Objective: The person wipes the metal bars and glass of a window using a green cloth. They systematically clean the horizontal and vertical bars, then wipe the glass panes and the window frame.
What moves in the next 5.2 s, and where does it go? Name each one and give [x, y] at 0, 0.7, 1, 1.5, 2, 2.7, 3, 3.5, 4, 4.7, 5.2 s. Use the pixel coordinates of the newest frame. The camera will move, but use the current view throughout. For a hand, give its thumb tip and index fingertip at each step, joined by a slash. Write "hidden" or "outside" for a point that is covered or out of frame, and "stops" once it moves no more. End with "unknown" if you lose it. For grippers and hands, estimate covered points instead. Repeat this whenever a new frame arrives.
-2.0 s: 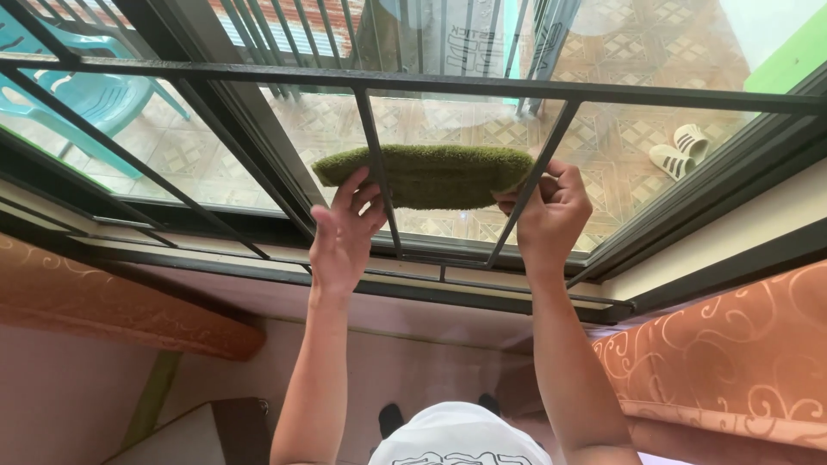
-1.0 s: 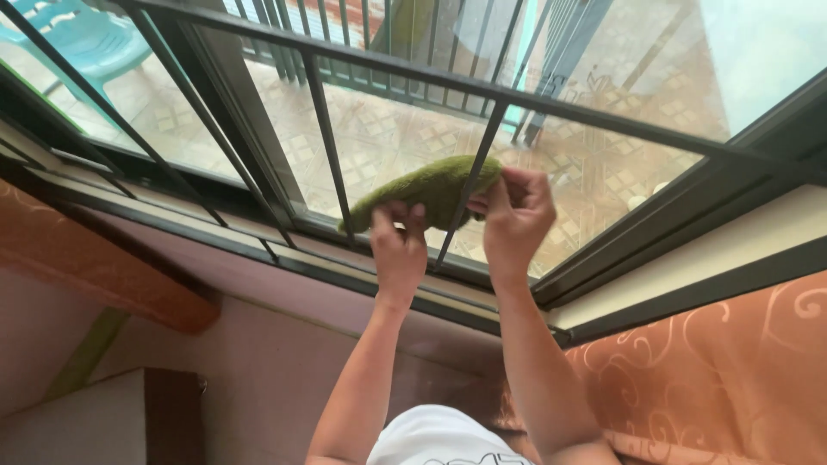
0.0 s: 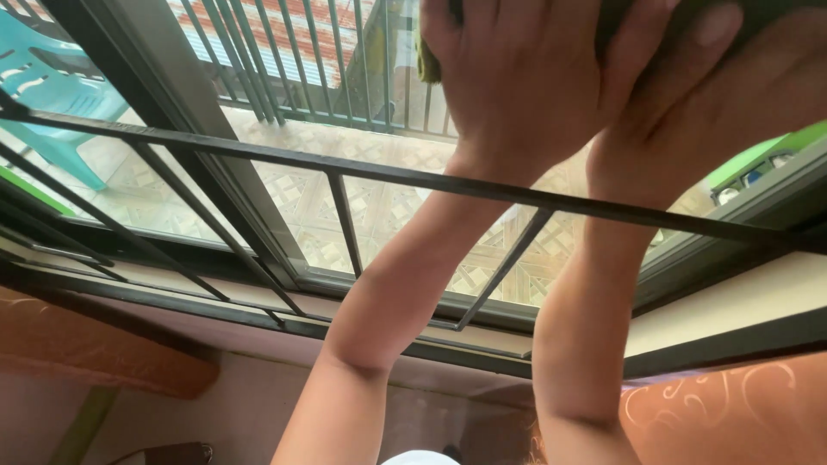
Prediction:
green cloth: [614, 19] [500, 242] [684, 69] [598, 156] [507, 223] [460, 202] [440, 260] [543, 64] [481, 223] [574, 118] [469, 275]
left hand: [663, 30]/outside [499, 262]/[493, 221] [667, 110]/[667, 23] [583, 208]/[591, 152] [485, 252]/[469, 201] [469, 228]/[434, 183] [440, 274]/[418, 242] [562, 105]/[457, 21] [488, 247]/[467, 205] [572, 169]/[520, 87] [455, 280]/[465, 265]

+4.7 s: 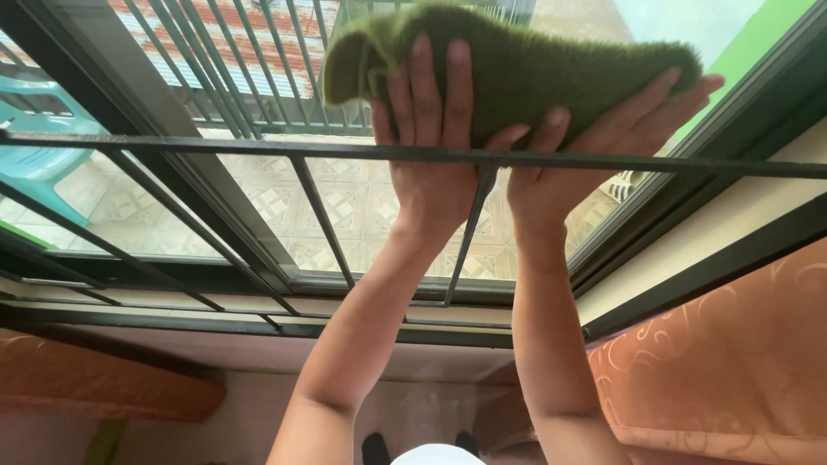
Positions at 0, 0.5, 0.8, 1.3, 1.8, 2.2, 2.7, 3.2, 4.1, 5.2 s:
green cloth: [514, 80] [450, 250] [426, 280] [445, 225] [462, 225] [520, 225] [523, 219] [557, 159] [520, 253] [599, 154]
left hand: [523, 129]/[461, 57] [437, 256]/[445, 239] [416, 307]/[427, 316] [430, 251]/[437, 256] [471, 240]/[459, 231] [492, 267]/[450, 206] [517, 290]/[512, 291] [580, 195]/[533, 162] [525, 280]/[516, 259] [600, 194]/[626, 160]
right hand: [556, 109]/[679, 72] [488, 269]/[505, 246] [478, 289]/[489, 284] [569, 275]/[569, 275] [525, 242]/[529, 241] [623, 197]/[633, 204] [526, 213]/[568, 189] [554, 166]/[639, 126] [531, 263]/[557, 251] [744, 174]/[802, 166]

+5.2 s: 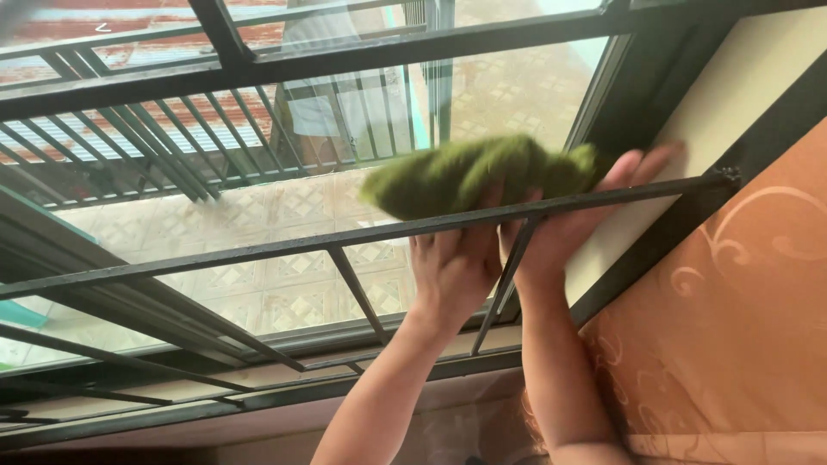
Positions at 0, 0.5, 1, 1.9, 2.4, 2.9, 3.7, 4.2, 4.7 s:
green cloth: [481, 176] [475, 266] [494, 173] [486, 189] [454, 305] [461, 329] [445, 334] [458, 333] [472, 337]
left hand: [489, 215]/[498, 181] [464, 288]/[469, 266] [496, 208]/[474, 189] [452, 227]/[456, 222] [454, 318]/[442, 329] [455, 336]/[443, 347] [450, 366]/[443, 349] [466, 372]/[461, 348] [484, 371]/[482, 351]
right hand: [613, 172]/[667, 152] [512, 280]/[554, 266] [520, 182]/[596, 143] [483, 206]/[519, 154] [488, 312]/[487, 298] [495, 384]/[484, 379] [475, 349]/[476, 334] [481, 346]/[500, 329] [490, 363]/[480, 340]

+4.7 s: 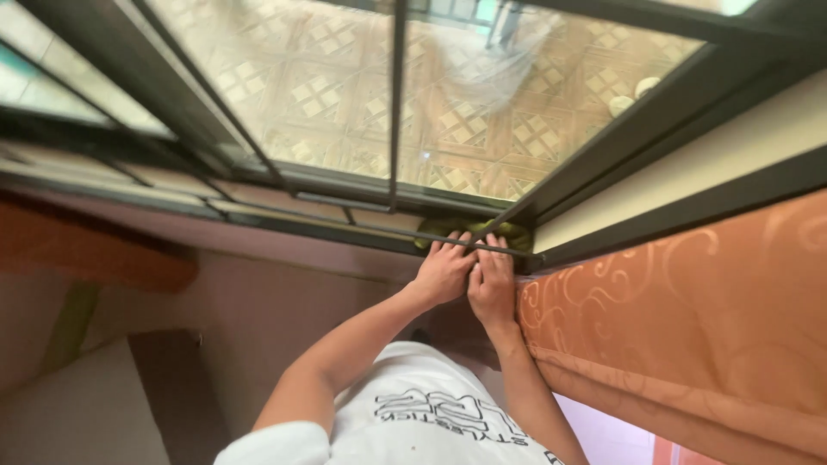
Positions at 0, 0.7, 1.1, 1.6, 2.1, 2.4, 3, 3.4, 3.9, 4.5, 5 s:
green cloth: [473, 234] [394, 231] [266, 221] [328, 230] [235, 209] [194, 199] [143, 176] [149, 177] [142, 180] [100, 177] [41, 169]
left hand: [471, 270]/[477, 251] [378, 264]/[390, 249] [265, 253]/[275, 242] [238, 258]/[246, 240] [190, 223]/[193, 210] [198, 204]/[189, 181] [124, 189]/[115, 167] [160, 204]/[159, 193] [137, 207]/[136, 183] [64, 207]/[72, 183] [20, 196]/[17, 174]
right hand: [481, 265]/[481, 239] [386, 252]/[393, 244] [258, 246]/[268, 229] [343, 241]/[354, 228] [240, 214]/[251, 210] [203, 193]/[197, 185] [230, 248]/[213, 246] [175, 254]/[156, 253] [128, 234]/[96, 213] [91, 217]/[96, 185] [57, 202]/[40, 175]

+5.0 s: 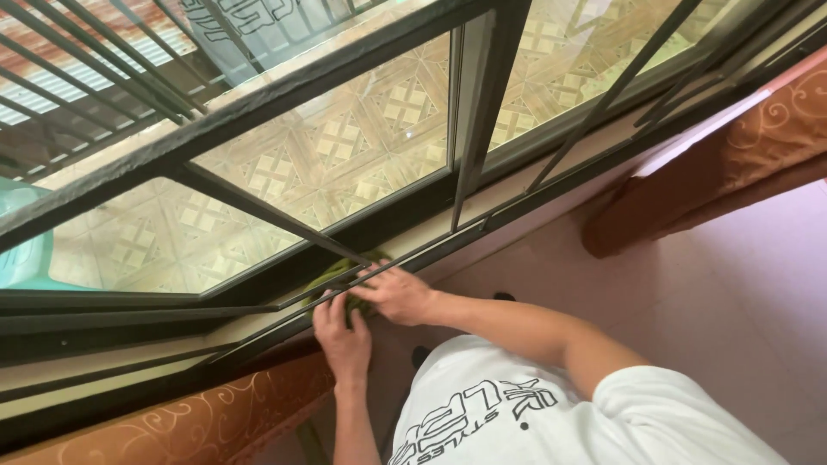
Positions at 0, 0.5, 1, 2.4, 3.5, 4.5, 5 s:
green cloth: [349, 280] [377, 263] [242, 339] [10, 318] outside [169, 360] [303, 352]
left hand: [352, 312]/[345, 293] [366, 312]/[367, 298] [287, 394]/[284, 376] [31, 332]/outside outside [178, 387]/[127, 376] [308, 379]/[284, 371]
right hand: [374, 300]/[349, 286] [393, 303]/[379, 267] [278, 364]/[237, 347] [349, 339]/[318, 354] [337, 344]/[303, 362] [340, 343]/[317, 353] [332, 353]/[307, 346]

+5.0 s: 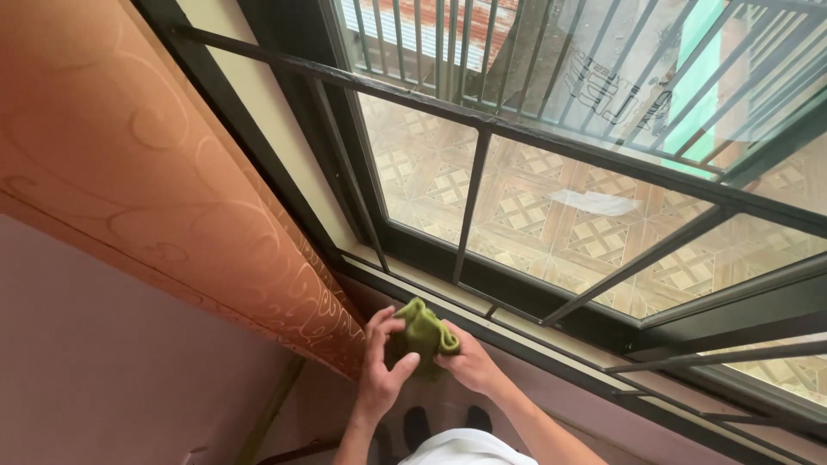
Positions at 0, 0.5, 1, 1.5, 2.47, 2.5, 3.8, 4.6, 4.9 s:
green cloth: [423, 336] [447, 343] [442, 378] [427, 375] [409, 369] [402, 366] [381, 346] [421, 396] [410, 342]
left hand: [413, 358]/[405, 335] [417, 335]/[414, 332] [434, 353]/[438, 331] [385, 365]/[387, 312] [348, 398]/[365, 358] [339, 393]/[351, 349] [260, 332]/[220, 299] [368, 362]/[374, 355] [321, 382]/[312, 330]
right hand: [434, 358]/[423, 334] [465, 364]/[485, 358] [468, 395]/[477, 397] [483, 393]/[473, 386] [458, 373]/[442, 355] [455, 368]/[446, 356] [497, 333]/[500, 359] [458, 366]/[453, 359] [467, 406]/[467, 349]

